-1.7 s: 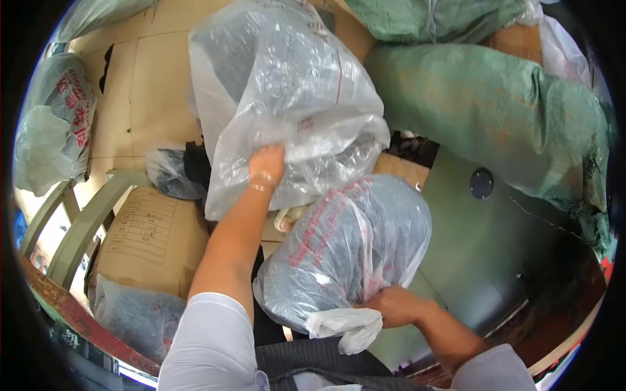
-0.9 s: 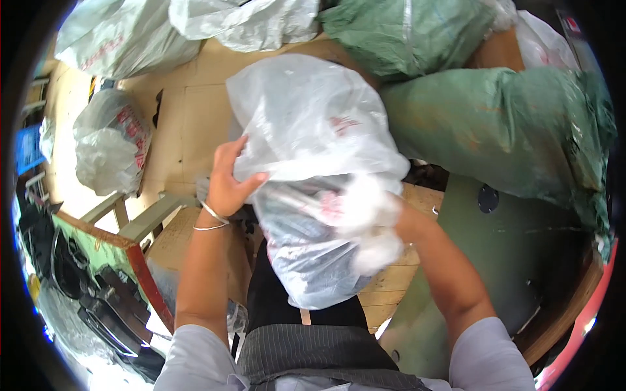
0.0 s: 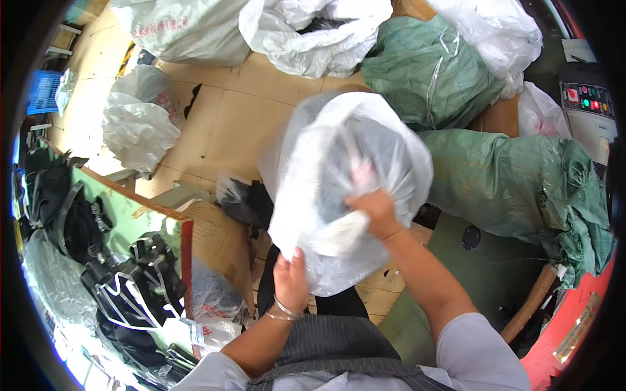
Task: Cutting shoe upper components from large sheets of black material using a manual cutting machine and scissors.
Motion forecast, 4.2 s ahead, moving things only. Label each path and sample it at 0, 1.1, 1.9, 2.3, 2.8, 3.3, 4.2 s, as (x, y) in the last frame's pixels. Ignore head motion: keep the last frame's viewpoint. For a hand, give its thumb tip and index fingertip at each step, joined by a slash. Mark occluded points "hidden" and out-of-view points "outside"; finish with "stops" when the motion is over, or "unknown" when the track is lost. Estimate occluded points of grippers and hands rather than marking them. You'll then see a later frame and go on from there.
large translucent plastic bag: (337, 176) (335, 164) (335, 164) (335, 164) (313, 157) (329, 151) (387, 241)
knotted plastic bag of dark pieces: (347, 195) (341, 201) (326, 206) (319, 209) (318, 207) (330, 203) (374, 311)
left hand: (294, 250)/(299, 238) (365, 220)/(364, 192) (341, 197)/(339, 187) (340, 216)/(348, 197) (321, 233)/(316, 218) (277, 177)/(258, 166) (249, 333)/(223, 312)
right hand: (365, 206)/(366, 194) (358, 240)/(356, 216) (343, 186)/(338, 177) (340, 189)/(336, 187) (349, 171)/(351, 166) (388, 176)/(385, 160) (477, 184)/(480, 161)

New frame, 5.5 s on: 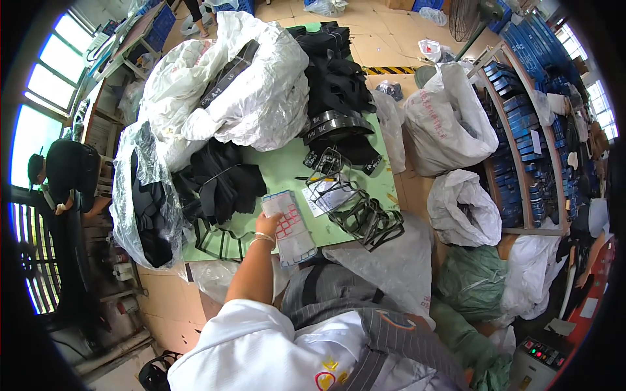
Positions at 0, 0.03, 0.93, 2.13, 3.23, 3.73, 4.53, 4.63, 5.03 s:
large translucent plastic bag: (391, 266) (391, 266) (391, 266) (391, 266) (391, 266) (391, 266) (399, 232) (401, 234) (394, 233)
red and blue label sheets: (289, 227) (284, 228) (393, 228) (385, 234) (246, 188) (266, 202) (273, 236) stops
small sticker label: hidden hidden hidden hidden (483, 250) (492, 266) (422, 229) (425, 231) (449, 228)
left hand: (277, 217)/(269, 215) (277, 217)/(271, 212) (406, 241)/(416, 207) (414, 257)/(419, 230) (234, 175)/(243, 170) (298, 212)/(295, 202) (408, 230)/(408, 233) (408, 227)/(409, 230) (403, 240)/(404, 236)
right hand: (398, 323)/(395, 316) (399, 323)/(396, 315) (428, 238)/(441, 222) (431, 244)/(432, 230) (471, 250)/(467, 248) (478, 270)/(477, 267) (410, 233)/(410, 232) (411, 236)/(413, 235) (436, 222)/(445, 219)

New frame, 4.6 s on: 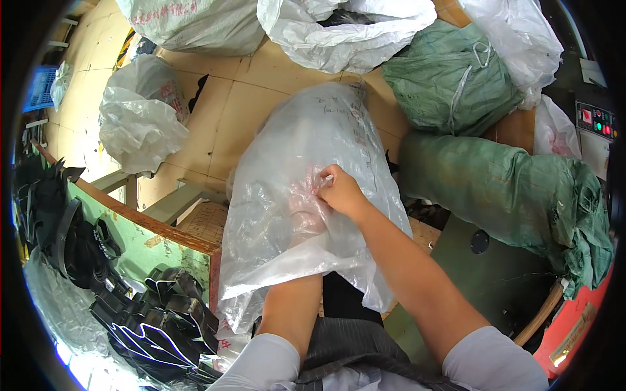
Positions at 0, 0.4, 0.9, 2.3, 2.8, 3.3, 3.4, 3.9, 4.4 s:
large translucent plastic bag: (308, 191) (299, 195) (327, 207) (456, 376) hidden hidden hidden (51, 135) (41, 135)
small sticker label: (319, 182) (330, 203) (330, 203) (330, 203) (330, 203) hidden hidden hidden hidden
left hand: (301, 176)/(313, 166) (317, 201)/(315, 183) (283, 276)/(288, 271) outside unknown
right hand: (315, 194)/(321, 180) (311, 160)/(328, 119) (414, 276)/(428, 252) (594, 261)/(593, 239) unknown

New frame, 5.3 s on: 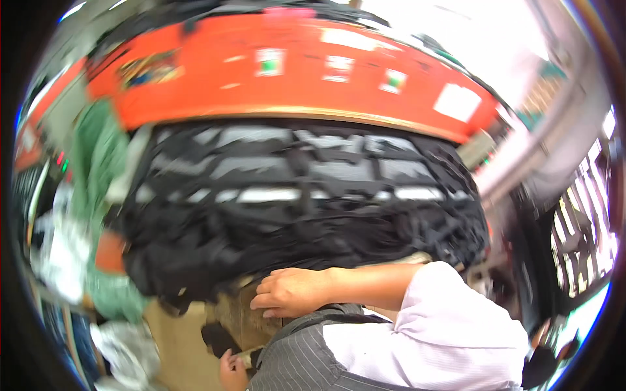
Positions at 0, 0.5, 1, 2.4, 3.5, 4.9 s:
left hand: (237, 360)/(229, 353) (369, 177)/(360, 172) (481, 185)/(480, 183) (485, 200)/(477, 199) (485, 215)/(483, 207) (489, 210)/(486, 205)
right hand: (274, 315)/(263, 303) (450, 249)/(448, 242) (513, 252)/(512, 248) (511, 204)/(511, 198) (507, 214)/(512, 210) (504, 220)/(505, 215)

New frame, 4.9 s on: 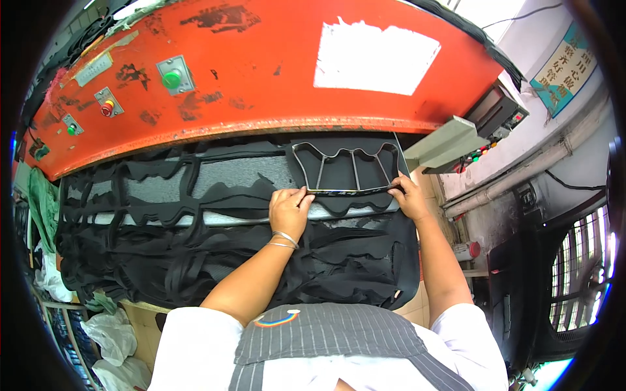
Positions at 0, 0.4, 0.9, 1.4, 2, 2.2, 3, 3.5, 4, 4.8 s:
metal cutting die frame: (347, 168) (338, 129) (338, 129) (338, 129) (338, 129) (344, 148) (355, 148) (340, 139) (343, 141) hidden
left hand: (311, 198)/(304, 188) (109, 128)/(98, 127) (77, 116)/(71, 107) (244, 170)/(239, 175) (257, 222)/(251, 225) (286, 196)/(284, 194) (332, 202)/(327, 182) (308, 165)/(301, 156) (305, 159)/(300, 152) (74, 130)/(63, 129)
right hand: (389, 192)/(392, 182) (267, 131)/(274, 106) (167, 67)/(170, 52) (350, 132)/(364, 119) (389, 192)/(394, 189) (387, 182)/(391, 171) (392, 182)/(390, 175) (366, 170)/(365, 151) (383, 162)/(384, 155) (175, 72)/(182, 64)

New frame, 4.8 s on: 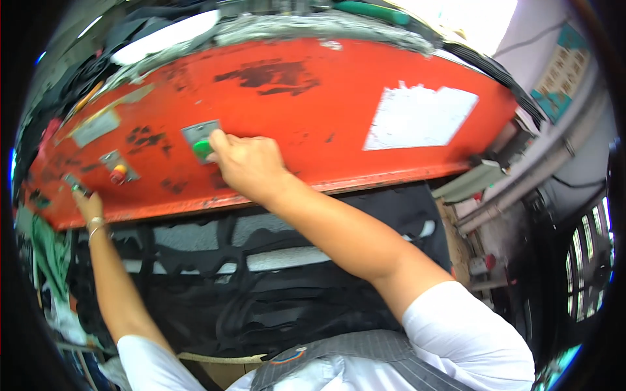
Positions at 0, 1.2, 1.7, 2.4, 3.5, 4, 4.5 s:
metal cutting die frame: hidden hidden (392, 197) (391, 200) (424, 292) (434, 305) (434, 305)
stack of black cut pieces: hidden hidden (383, 199) (383, 199) (402, 196) stops
stack of black cut pieces: (395, 249) (395, 249) (395, 249) (395, 249) (395, 249) (379, 246) (392, 247)
left hand: (88, 188)/(75, 186) (379, 307)/(359, 313) (366, 220)/(360, 217) (369, 223)/(362, 218) (380, 205)/(367, 188) (377, 206)/(365, 194) (381, 205)/(373, 192)
right hand: (217, 157)/(226, 147) (436, 234)/(436, 230) (404, 220)/(407, 214) (407, 217)/(412, 181) (439, 318)/(440, 309) (404, 238)/(404, 228) (412, 226)/(408, 224)

